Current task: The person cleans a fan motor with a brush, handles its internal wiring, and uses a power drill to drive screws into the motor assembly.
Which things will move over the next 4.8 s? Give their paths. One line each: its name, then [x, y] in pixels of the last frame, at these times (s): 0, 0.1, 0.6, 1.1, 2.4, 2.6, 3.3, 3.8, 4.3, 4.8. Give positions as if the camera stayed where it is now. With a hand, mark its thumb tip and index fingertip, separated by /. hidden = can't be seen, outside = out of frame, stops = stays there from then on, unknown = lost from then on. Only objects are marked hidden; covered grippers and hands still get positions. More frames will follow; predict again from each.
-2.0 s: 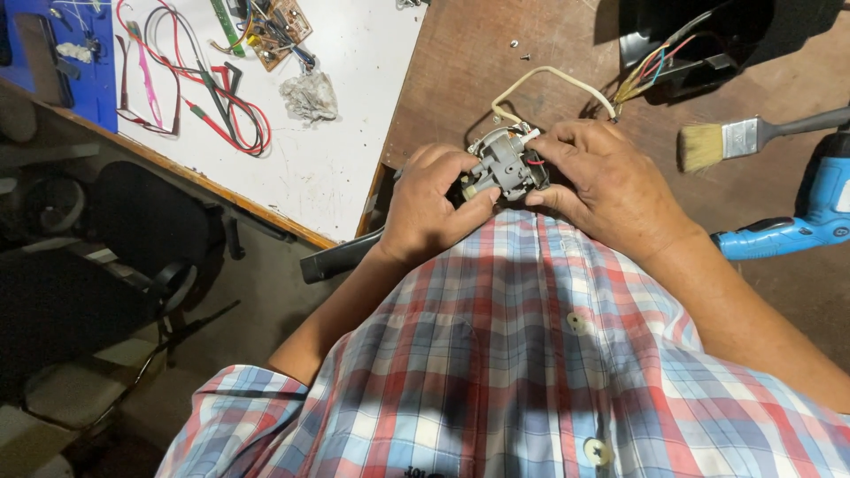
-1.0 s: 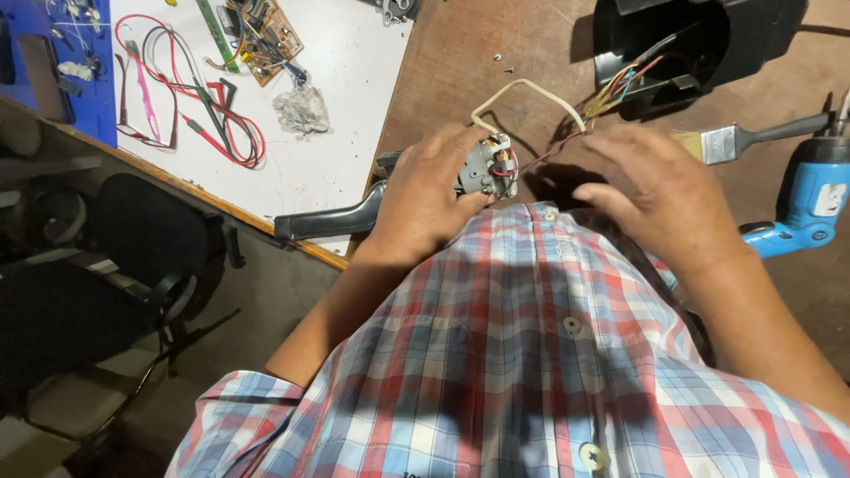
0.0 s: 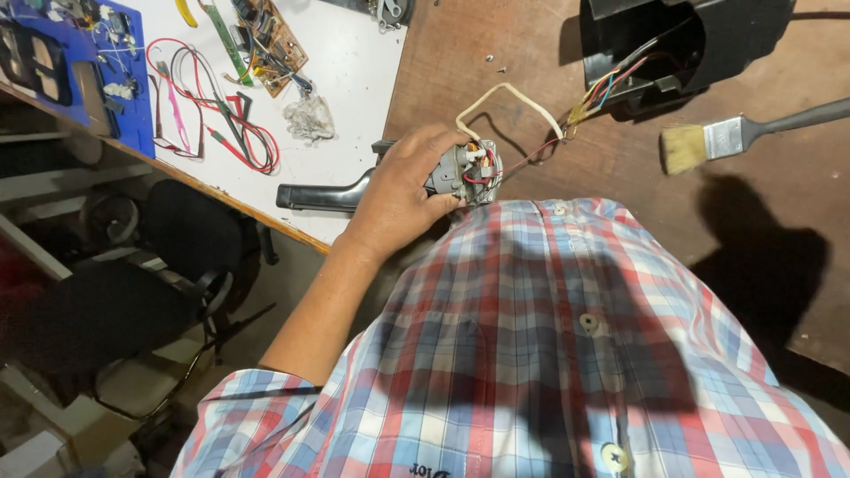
blue cordless drill: [826, 223] [829, 224] [621, 206] [622, 202] [625, 192] [630, 192] [630, 191] [638, 196] [640, 200] [641, 204]
left hand: [463, 201]/[471, 133] [462, 201]/[466, 135] [461, 201]/[464, 137] [464, 204]/[469, 139] [471, 207]/[468, 141] [477, 208]/[470, 141] [477, 210]/[474, 144] [486, 212]/[477, 145] stops
right hand: outside [849, 206]/[844, 215] [662, 240]/[649, 172] [665, 233]/[642, 170] [664, 213]/[636, 168] [670, 215]/[637, 165] [675, 205]/[633, 179] [690, 211]/[647, 178] [692, 217]/[646, 181] [699, 221]/[649, 182]

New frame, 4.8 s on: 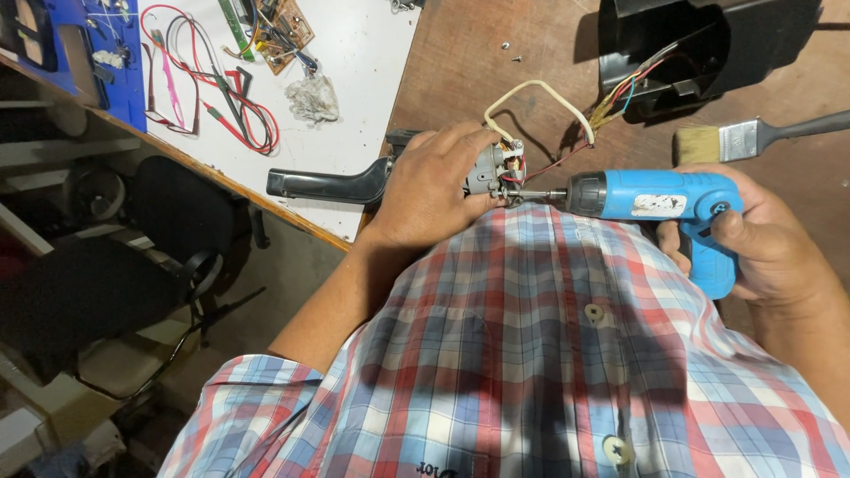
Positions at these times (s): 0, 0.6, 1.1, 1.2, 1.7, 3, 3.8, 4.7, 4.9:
fan motor with black bracket: [495, 169] [497, 171] [494, 162] [498, 163] [495, 159] [502, 150] [499, 151] [497, 154] [491, 156]
blue cordless drill: [667, 202] [669, 199] [665, 198] [667, 199] [785, 212] [772, 204] stops
left hand: [499, 204]/[496, 133] [499, 205]/[501, 135] [505, 204]/[515, 181] [506, 203]/[517, 184] [508, 190]/[516, 172] [519, 176]/[504, 144] [529, 170]/[494, 131] [511, 168]/[496, 131] [501, 172]/[493, 124]
right hand: [725, 221]/[671, 179] [718, 218]/[677, 181] [720, 211]/[658, 187] [723, 208]/[657, 190] [825, 229]/[794, 206] [537, 179]/[531, 151] [551, 172]/[539, 150] [576, 166]/[561, 155] [526, 201]/[511, 171]

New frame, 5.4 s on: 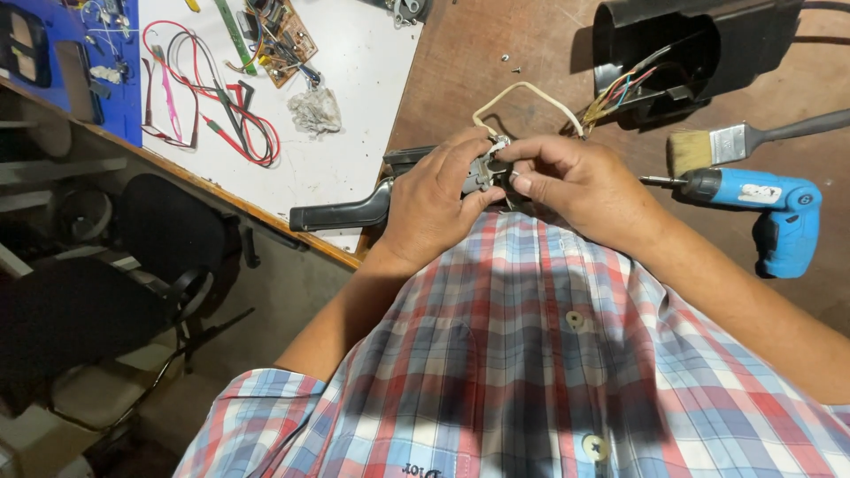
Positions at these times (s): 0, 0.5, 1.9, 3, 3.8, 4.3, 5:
blue cordless drill: [768, 198] [768, 198] [768, 198] hidden [814, 247] [659, 237] [654, 233]
left hand: [504, 193]/[488, 143] [502, 193]/[492, 143] [513, 195]/[503, 147] [518, 203]/[498, 149] [504, 197]/[490, 141] [506, 211]/[495, 154] [505, 213]/[494, 162]
right hand: [517, 185]/[504, 162] [502, 195]/[501, 177] [502, 190]/[510, 190] [690, 170]/[700, 154] [820, 303]/[811, 241] [721, 273]/[673, 233] [717, 268]/[666, 232]

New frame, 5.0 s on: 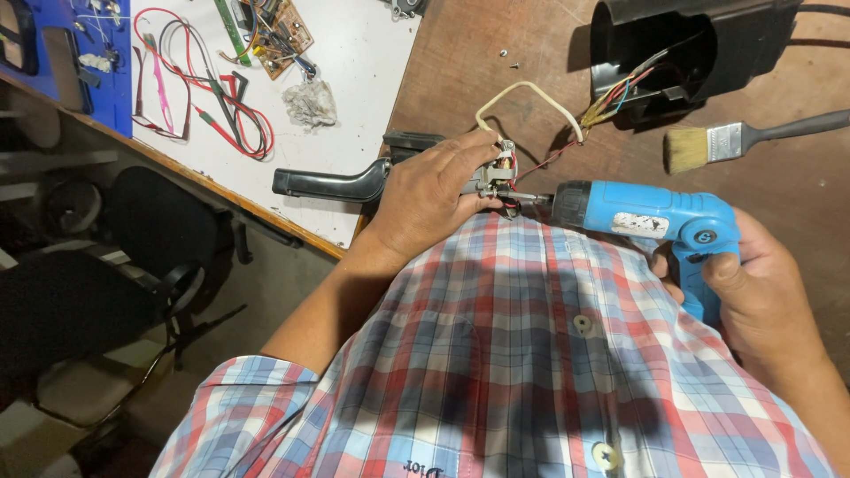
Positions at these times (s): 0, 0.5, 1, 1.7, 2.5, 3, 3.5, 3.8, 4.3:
left hand: [502, 204]/[492, 150] [500, 205]/[493, 151] [503, 203]/[493, 151] [504, 200]/[501, 180] [505, 199]/[502, 183] [504, 202]/[499, 181] [508, 209]/[502, 142] [506, 212]/[494, 128] [504, 209]/[492, 131]
right hand: [718, 258]/[665, 223] [717, 255]/[660, 224] [717, 254]/[658, 220] [721, 253]/[661, 223] [722, 248]/[664, 221] [700, 249]/[663, 206] [703, 242]/[667, 208] [699, 242]/[666, 206] [692, 250]/[659, 219]

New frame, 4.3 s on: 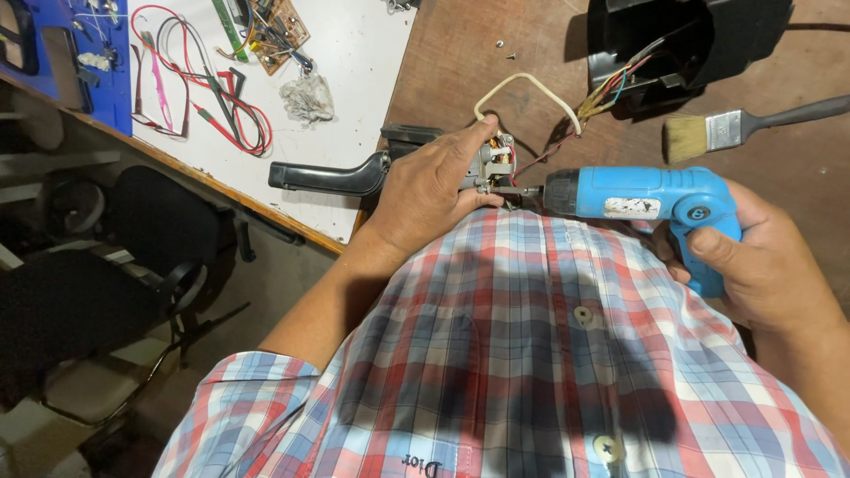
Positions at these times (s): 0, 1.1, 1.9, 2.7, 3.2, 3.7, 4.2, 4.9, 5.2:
fan motor with black bracket: [490, 163] [500, 130] [524, 125] [530, 115] [525, 110] [523, 100] [530, 115] [536, 140] [533, 129]
blue cordless drill: [651, 202] [821, 276] stops
grey gearbox with yellow gear: hidden [482, 105] [451, 88] [436, 99] [463, 12] [456, 26] stops
left hand: [503, 201]/[489, 121] [491, 135]/[510, 66] [461, 110]/[472, 30] [442, 118]/[442, 62] [469, 33]/outside [480, 89]/[472, 44] [526, 114]/[535, 68] [553, 96]/[573, 61] [462, 177]/[479, 91]

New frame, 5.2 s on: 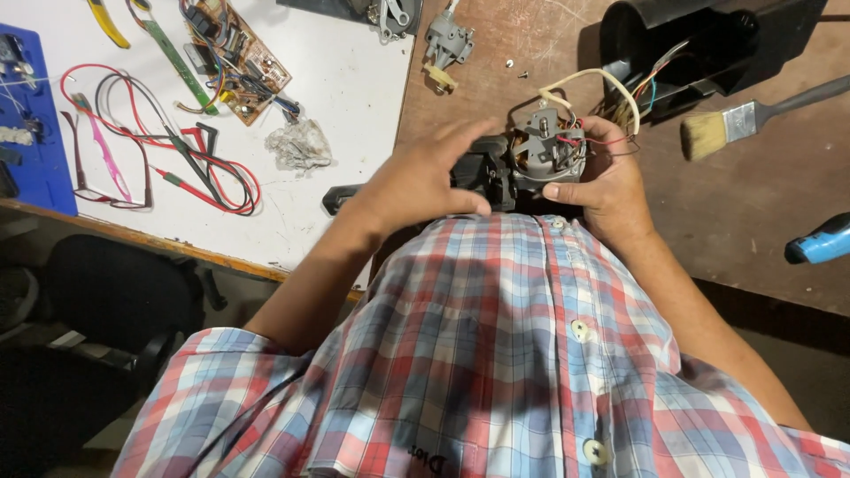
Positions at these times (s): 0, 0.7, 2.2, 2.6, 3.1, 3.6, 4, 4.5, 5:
fan motor with black bracket: [549, 150] [539, 162] [549, 145] [555, 142] [558, 159] [563, 153] [567, 149] [570, 151] [558, 163]
left hand: [497, 217]/[500, 124] [518, 202]/[523, 115] [530, 165]/[552, 161] [548, 171]/[557, 160] [560, 216]/[554, 166] [584, 173]/[581, 177] [582, 179]/[583, 184] [589, 164]/[583, 171] [585, 131]/[568, 135]
right hand: [542, 194]/[582, 125] [539, 214]/[574, 126] [570, 172]/[564, 109] [592, 164]/[586, 138] [579, 201]/[581, 169] [587, 179]/[591, 168] [595, 191]/[585, 191] [587, 194]/[585, 196] [568, 192]/[570, 191]

